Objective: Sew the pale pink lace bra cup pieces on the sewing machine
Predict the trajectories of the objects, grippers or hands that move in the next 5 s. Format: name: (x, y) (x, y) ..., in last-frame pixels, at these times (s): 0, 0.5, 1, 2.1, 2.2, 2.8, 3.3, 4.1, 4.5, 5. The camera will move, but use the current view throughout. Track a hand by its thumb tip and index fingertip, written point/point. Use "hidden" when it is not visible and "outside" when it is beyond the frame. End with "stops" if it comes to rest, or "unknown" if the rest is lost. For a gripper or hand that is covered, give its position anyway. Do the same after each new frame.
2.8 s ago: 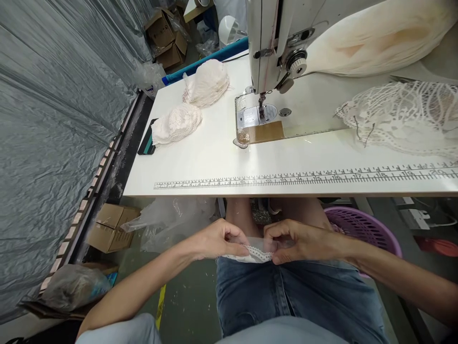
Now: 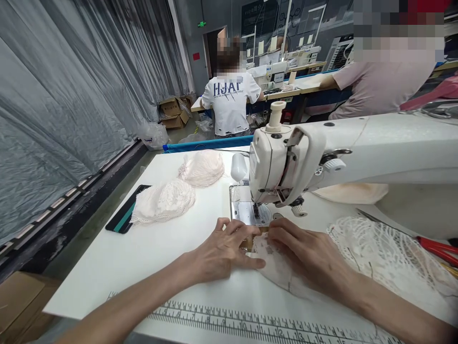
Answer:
pale pink lace bra cup piece: (278, 265) (275, 265) (276, 266) (280, 264) (280, 264) (275, 258) (271, 227) (273, 216) stops
left hand: (236, 249)/(264, 264) (239, 250)/(264, 260) (238, 249)/(267, 259) (233, 249)/(266, 260) (234, 249)/(267, 260) (241, 250)/(266, 258) (242, 223)/(262, 221) (252, 221)/(259, 224) (252, 222)/(257, 225) (247, 221)/(253, 227)
right hand: (281, 237)/(270, 235) (272, 238)/(266, 237) (276, 246)/(271, 251) (264, 223)/(264, 228) (263, 223)/(265, 228) (292, 249)/(272, 238) unknown

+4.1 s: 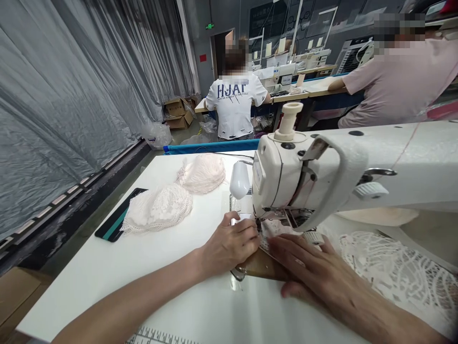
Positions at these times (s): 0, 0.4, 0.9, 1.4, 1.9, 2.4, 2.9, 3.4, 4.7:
pale pink lace bra cup piece: (278, 234) (278, 239) (277, 238) (277, 231) outside hidden hidden hidden hidden
left hand: (252, 238)/(261, 242) (253, 240)/(259, 243) (247, 237)/(254, 244) (237, 229)/(250, 218) unknown
right hand: (282, 287)/(267, 250) (288, 289)/(276, 268) (286, 289)/(273, 265) (277, 258)/(273, 236) unknown

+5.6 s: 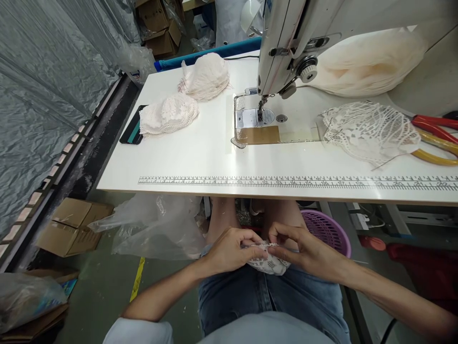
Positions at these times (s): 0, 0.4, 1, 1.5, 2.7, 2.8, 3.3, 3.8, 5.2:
pale pink lace bra cup piece: (268, 259) (263, 253) (268, 259) (264, 254) (271, 251) (271, 250) (264, 242) (231, 156) (245, 129)
left hand: (270, 255)/(266, 252) (275, 261)/(267, 251) (269, 253)/(265, 255) (267, 251)/(263, 256) (268, 242)/(267, 245) (268, 241)/(266, 243) (261, 234)/(260, 235) (258, 131)/(252, 135) (250, 141)/(258, 130)
right hand: (268, 247)/(277, 250) (267, 244)/(277, 247) (268, 250)/(270, 247) (262, 257)/(268, 260) (267, 246)/(273, 249) (267, 242)/(276, 248) (263, 234)/(271, 239) (268, 137)/(281, 149) (283, 126)/(266, 129)

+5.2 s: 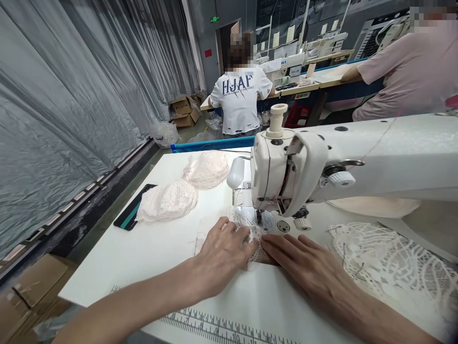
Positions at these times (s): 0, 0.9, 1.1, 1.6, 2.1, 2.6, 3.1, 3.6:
pale pink lace bra cup piece: (240, 239) (234, 222) (235, 219) (235, 214) (233, 211) (240, 208) outside hidden
left hand: (246, 256)/(254, 244) (257, 230)/(257, 219) (254, 228)/(259, 224) (262, 238)/(260, 238) (259, 234)/(257, 237) (250, 207)/(246, 211) outside unknown
right hand: (283, 252)/(263, 246) (283, 250)/(261, 239) (285, 250)/(261, 241) (288, 253)/(264, 246) (284, 249)/(261, 239) (278, 248)/(262, 239) outside/(268, 339) unknown

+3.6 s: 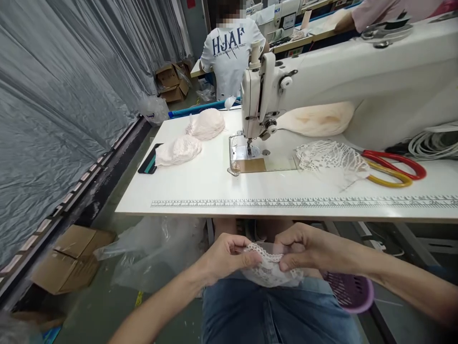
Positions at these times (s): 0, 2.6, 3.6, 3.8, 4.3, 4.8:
pale pink lace bra cup piece: (270, 266) (248, 243) hidden hidden hidden hidden
pale pink lace bra cup piece: (331, 162) (300, 211) (261, 260) (254, 263) (252, 260) (250, 257)
left hand: (266, 258)/(264, 259) (238, 231)/(241, 231) (253, 250)/(264, 250) (252, 251)/(261, 247) (254, 253)/(258, 243) (250, 247)/(255, 242)
right hand: (277, 268)/(284, 270) (284, 232)/(262, 226) (261, 237)/(264, 239) (255, 256)/(256, 241) (255, 242)/(255, 249) (253, 243)/(253, 250)

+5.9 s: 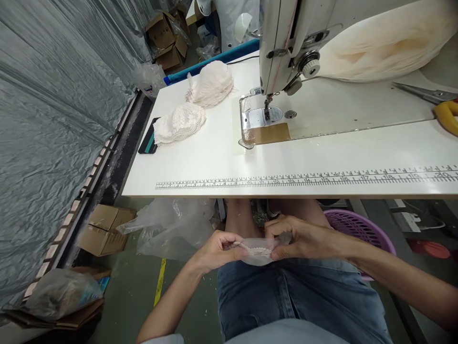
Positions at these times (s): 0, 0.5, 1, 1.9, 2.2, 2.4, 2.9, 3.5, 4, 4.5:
pale pink lace bra cup piece: (256, 251) (257, 252) (258, 259) (260, 264) (257, 264) (259, 264) (268, 259) (267, 260) (261, 265) (261, 264)
left hand: (251, 251)/(254, 249) (254, 253)/(255, 250) (256, 263)/(256, 259) (252, 268)/(253, 260) (250, 263)/(250, 258) (250, 270)/(251, 264) (253, 265)/(252, 264) (252, 271)/(249, 270) (256, 271)/(262, 263) (248, 267)/(255, 261)
right hand: (269, 256)/(272, 256) (272, 257)/(264, 246) (267, 257)/(269, 261) (275, 268)/(272, 271) (271, 268)/(270, 270) (270, 267)/(271, 272) (298, 271)/(281, 260) (281, 260)/(275, 260) (274, 253)/(266, 256) (281, 244)/(273, 258)

